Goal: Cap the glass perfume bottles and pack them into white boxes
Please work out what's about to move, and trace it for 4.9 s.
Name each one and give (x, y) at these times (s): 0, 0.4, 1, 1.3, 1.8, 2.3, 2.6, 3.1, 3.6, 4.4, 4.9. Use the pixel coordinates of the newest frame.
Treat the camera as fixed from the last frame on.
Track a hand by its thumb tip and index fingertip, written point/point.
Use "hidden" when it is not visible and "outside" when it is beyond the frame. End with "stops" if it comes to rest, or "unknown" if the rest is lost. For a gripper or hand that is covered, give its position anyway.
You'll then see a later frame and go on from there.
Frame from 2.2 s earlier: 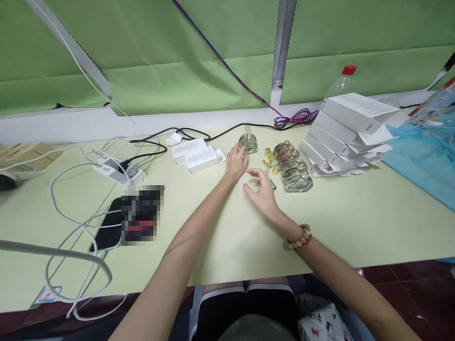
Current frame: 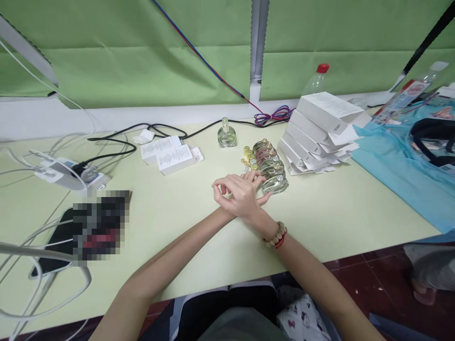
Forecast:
small silver spray nozzle: hidden hidden hidden hidden (239, 178) (234, 173) (229, 171) (220, 180) (216, 181) stops

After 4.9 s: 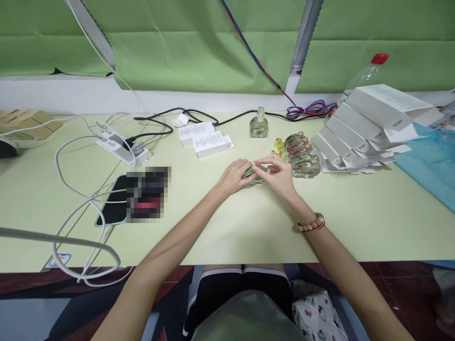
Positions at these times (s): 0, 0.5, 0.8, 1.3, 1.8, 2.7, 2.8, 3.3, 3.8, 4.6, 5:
left hand: (256, 174)/(255, 170) (257, 174)/(252, 173) (257, 174)/(252, 173) (256, 173)/(251, 173) (257, 174)/(252, 173) (253, 174)/(252, 167) (253, 174)/(252, 168) (254, 173)/(252, 168) (251, 171)/(252, 162) (254, 173)/(257, 160) (255, 171)/(256, 162)
right hand: (255, 167)/(254, 163) (257, 165)/(255, 162) (256, 165)/(254, 163) (259, 163)/(255, 161) (264, 158)/(256, 158) (257, 166)/(254, 160) (256, 166)/(253, 161) (257, 164)/(253, 161) (277, 157)/(271, 154) (278, 171)/(276, 167) (275, 173)/(274, 170)

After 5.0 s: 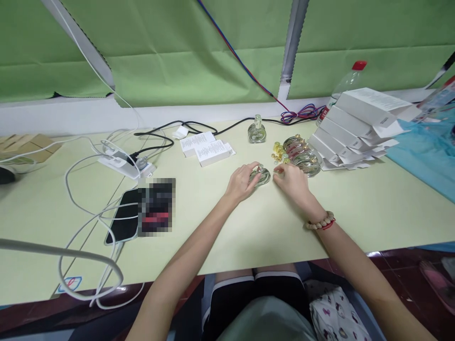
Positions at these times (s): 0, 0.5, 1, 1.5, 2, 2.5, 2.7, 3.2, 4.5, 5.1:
clear and silver perfume cap: hidden (288, 160) (287, 169) (284, 172) (277, 167) (274, 165) (271, 165) (272, 159) (271, 161) (269, 158)
right hand: (279, 175)/(276, 172) (284, 163)/(284, 151) (286, 172)/(284, 164) (286, 175)/(281, 167) (274, 168)/(271, 161) (273, 158)/(271, 158) (273, 157)/(269, 157) (272, 160)/(271, 152) (265, 167)/(268, 159) (263, 168)/(264, 161)

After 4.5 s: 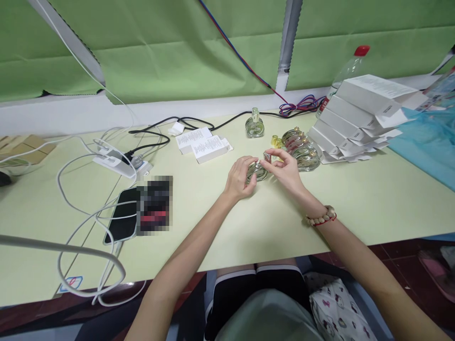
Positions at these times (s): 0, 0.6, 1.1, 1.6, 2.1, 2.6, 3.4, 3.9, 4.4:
glass perfume bottle with silver neck: (257, 171) (258, 172) (259, 172) (261, 176) (261, 179) (261, 180) (246, 161) (244, 144) (251, 129)
clear and silver perfume cap: (268, 156) (266, 153) (264, 154) (274, 153) (264, 161) (262, 169) (246, 149) (244, 129) (250, 115)
left hand: (255, 175)/(258, 161) (258, 170)/(259, 165) (259, 170)/(259, 169) (261, 173)/(259, 173) (264, 177)/(258, 177) (264, 178)/(261, 177) (248, 167)/(242, 157) (248, 162)/(249, 153) (243, 147)/(249, 141)
right hand: (262, 162)/(265, 154) (260, 163)/(261, 157) (259, 164)/(258, 161) (269, 155)/(268, 149) (270, 156)/(265, 155) (268, 160)/(261, 169) (255, 173)/(259, 148) (253, 181)/(253, 167) (252, 185)/(249, 171)

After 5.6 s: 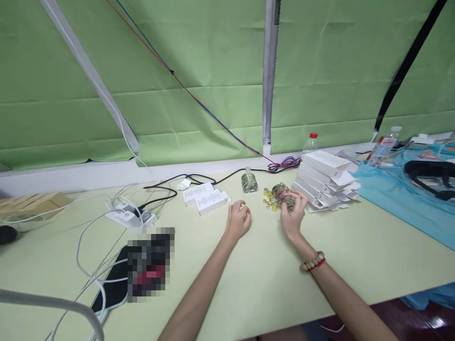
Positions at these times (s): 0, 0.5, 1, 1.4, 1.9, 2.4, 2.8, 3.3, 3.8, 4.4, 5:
glass perfume bottle with gold neck: (287, 203) (255, 219) (259, 222) (257, 223) (257, 222) (259, 224) stops
small gold spray nozzle: hidden hidden hidden (267, 209) (262, 213) (261, 206) (258, 214) stops
left hand: (246, 212)/(249, 214) (256, 223)/(253, 216) (252, 219)/(254, 218) (251, 215)/(253, 221) (251, 214)/(253, 220) (264, 228)/(258, 222) (264, 226)/(259, 220) (264, 226)/(259, 218) (264, 226)/(258, 220) (263, 225)/(258, 218) (251, 212)/(253, 223)
right hand: (288, 202)/(285, 196) (263, 219)/(262, 210) (269, 211)/(263, 205) (269, 215)/(265, 205) (267, 220)/(260, 215) (261, 208)/(260, 206) (259, 214)/(259, 215) (261, 211)/(257, 209) (259, 211)/(258, 210) (261, 210)/(258, 209) (269, 208)/(265, 205)

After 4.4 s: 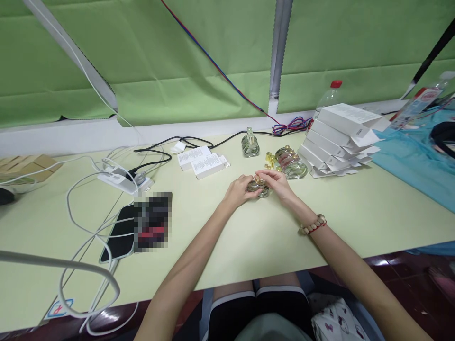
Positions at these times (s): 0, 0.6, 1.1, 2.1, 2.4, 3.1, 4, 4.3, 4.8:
yellow-gold perfume cap: hidden hidden hidden (272, 168) (275, 171) (263, 167) (258, 182) stops
left hand: (261, 190)/(255, 184) (248, 177)/(250, 188) (239, 173)/(242, 188) (252, 188)/(247, 192) (251, 186)/(248, 193) (249, 180)/(249, 189) (249, 180)/(249, 190) (250, 179)/(249, 190) (256, 190)/(251, 191)
right hand: (260, 174)/(256, 174) (268, 173)/(263, 170) (257, 184)/(252, 176) (271, 179)/(268, 170) (274, 180)/(274, 164) (263, 172)/(262, 163) (258, 180)/(255, 168) (257, 179)/(253, 171) (256, 182)/(257, 178)

